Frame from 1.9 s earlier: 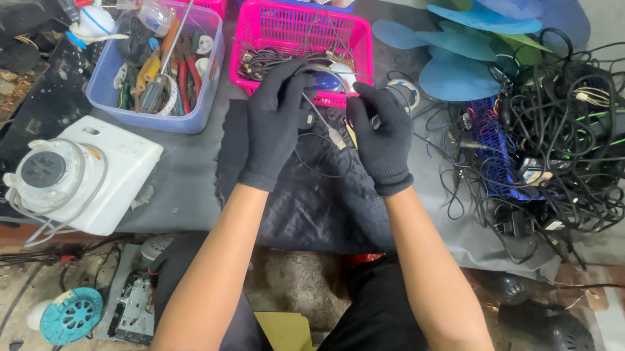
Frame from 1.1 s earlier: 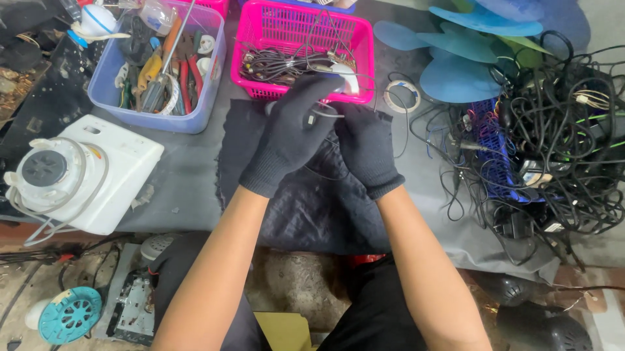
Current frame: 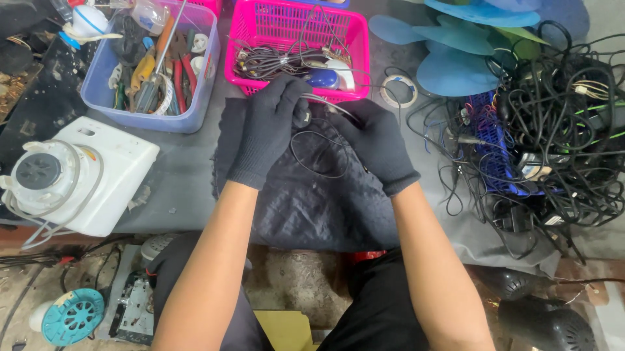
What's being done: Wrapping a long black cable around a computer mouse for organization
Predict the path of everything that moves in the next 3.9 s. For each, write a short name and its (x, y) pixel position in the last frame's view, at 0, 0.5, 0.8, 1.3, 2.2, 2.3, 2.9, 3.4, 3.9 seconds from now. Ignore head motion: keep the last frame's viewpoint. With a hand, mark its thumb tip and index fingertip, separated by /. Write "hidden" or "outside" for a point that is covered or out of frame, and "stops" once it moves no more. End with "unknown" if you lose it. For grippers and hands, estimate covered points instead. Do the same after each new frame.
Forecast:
thin grey USB mouse cable: (320, 101) (322, 100) (331, 106) (332, 106) (327, 106) (328, 106) (314, 87) (308, 106) (323, 96)
left hand: (304, 82)/(308, 90) (309, 88)/(314, 88) (331, 112)/(336, 98) (334, 108)/(341, 93) (321, 116)/(331, 89) (323, 115)/(330, 105) (308, 111)/(311, 90) (292, 100)/(295, 84) (329, 100)/(333, 90)
right hand: (327, 115)/(333, 105) (335, 106)/(334, 108) (330, 105)/(332, 96) (335, 105)/(339, 104) (341, 97)/(342, 94) (339, 96)/(343, 99) (332, 99)/(330, 108) (331, 101)/(331, 100) (359, 94)/(353, 89)

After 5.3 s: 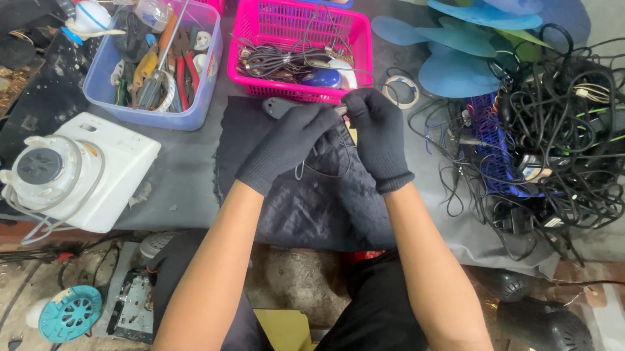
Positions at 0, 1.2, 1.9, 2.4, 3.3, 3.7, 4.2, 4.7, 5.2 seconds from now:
thin grey USB mouse cable: (338, 111) (352, 99) (332, 92) (324, 79) (318, 77) (309, 70) (286, 106) (253, 73) (281, 71)
left hand: (337, 110)/(341, 125) (346, 115)/(353, 94) (329, 106)/(341, 78) (315, 95)/(328, 68) (309, 85)/(315, 60) (299, 84)/(310, 58) (265, 67)/(260, 44) (241, 69)/(241, 44) (265, 74)/(269, 50)
right hand: (349, 93)/(346, 106) (364, 84)/(359, 93) (366, 96)/(361, 102) (335, 105)/(341, 94) (316, 117)/(308, 97) (310, 133)/(296, 92) (312, 126)/(314, 136) (296, 156)/(275, 132) (310, 156)/(296, 141)

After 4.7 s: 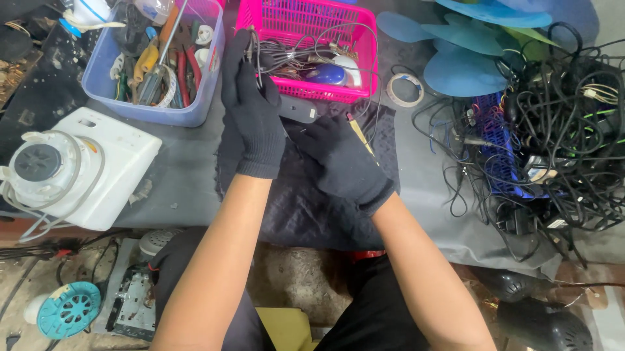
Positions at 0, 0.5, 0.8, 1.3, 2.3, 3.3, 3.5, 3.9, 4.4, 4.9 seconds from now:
thin grey USB mouse cable: (258, 68) (286, 67) (292, 71) (305, 81) (337, 103) (357, 97) (354, 100) (339, 89) (344, 97) (337, 106)
left hand: (245, 64)/(245, 38) (270, 69)/(274, 45) (277, 75)/(284, 54) (286, 77)/(300, 57) (326, 94)/(342, 75) (347, 108)/(358, 87) (344, 99)/(353, 80) (330, 89)/(335, 72) (341, 94)/(348, 80) (342, 92)/(348, 81)
right hand: (300, 154)/(280, 129) (314, 155)/(301, 138) (311, 142)/(307, 135) (315, 145)/(308, 143) (344, 117)/(352, 121) (360, 91)/(379, 83) (369, 89)/(370, 92) (348, 95)/(343, 82) (352, 93)/(348, 87) (361, 93)/(362, 81)

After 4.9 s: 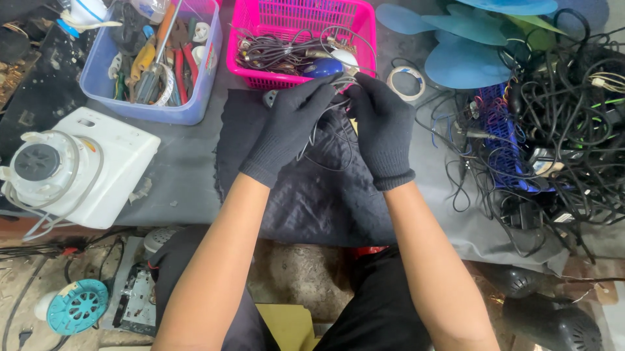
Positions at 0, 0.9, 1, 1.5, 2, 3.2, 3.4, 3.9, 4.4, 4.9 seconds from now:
thin grey USB mouse cable: (332, 101) (319, 113) (319, 114) (319, 116) (324, 135) (290, 96) (285, 84) (289, 118) (325, 109) (344, 100)
left hand: (337, 86)/(342, 75) (321, 81)/(330, 67) (320, 81)/(330, 66) (317, 80)/(331, 64) (312, 112)/(323, 85) (265, 50)/(284, 59) (248, 46)/(268, 40) (271, 67)/(278, 62) (312, 78)/(316, 92) (332, 102)/(335, 114)
right hand: (356, 88)/(358, 75) (348, 90)/(348, 75) (349, 93)/(344, 76) (352, 102)/(335, 86) (326, 109)/(319, 92) (293, 136)/(298, 137) (313, 124)/(321, 134) (303, 145)/(300, 147) (333, 106)/(339, 104) (350, 84)/(350, 87)

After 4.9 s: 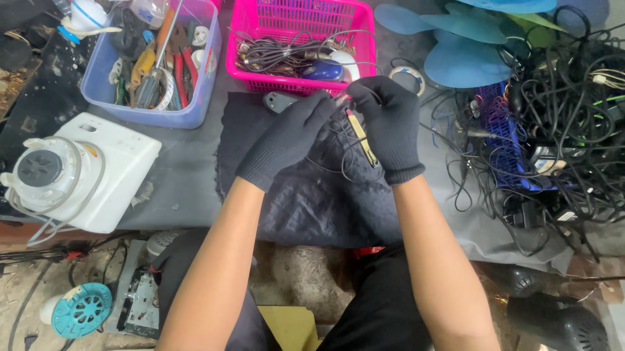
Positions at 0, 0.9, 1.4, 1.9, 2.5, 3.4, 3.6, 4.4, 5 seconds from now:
thin grey USB mouse cable: (344, 102) (331, 93) (332, 95) (332, 89) (307, 69) (283, 114) (276, 117) (278, 116) (282, 109)
left hand: (332, 104)/(336, 116) (320, 88)/(326, 106) (326, 89)/(323, 105) (337, 94)/(340, 105) (294, 71)/(309, 92) (249, 57)/(266, 69) (225, 54)/(244, 66) (256, 59)/(271, 76) (250, 62)/(261, 58)
right hand: (349, 86)/(350, 89) (346, 84)/(342, 107) (344, 83)/(336, 96) (340, 87)/(331, 83) (331, 104)/(328, 82) (303, 128)/(299, 121) (290, 143)/(278, 129) (308, 150)/(315, 154) (301, 133)/(324, 147)

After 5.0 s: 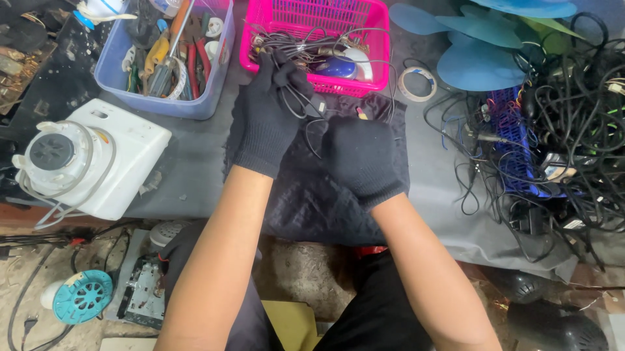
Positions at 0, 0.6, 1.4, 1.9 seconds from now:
thin grey USB mouse cable: (296, 102) (320, 132) (342, 115) (345, 109)
left hand: (266, 54)/(276, 50) (313, 65)/(315, 92) (320, 111)/(324, 95) (320, 116)/(337, 84)
right hand: (314, 128)/(335, 143) (320, 143)/(309, 140) (321, 113)/(327, 113) (333, 112)/(333, 108)

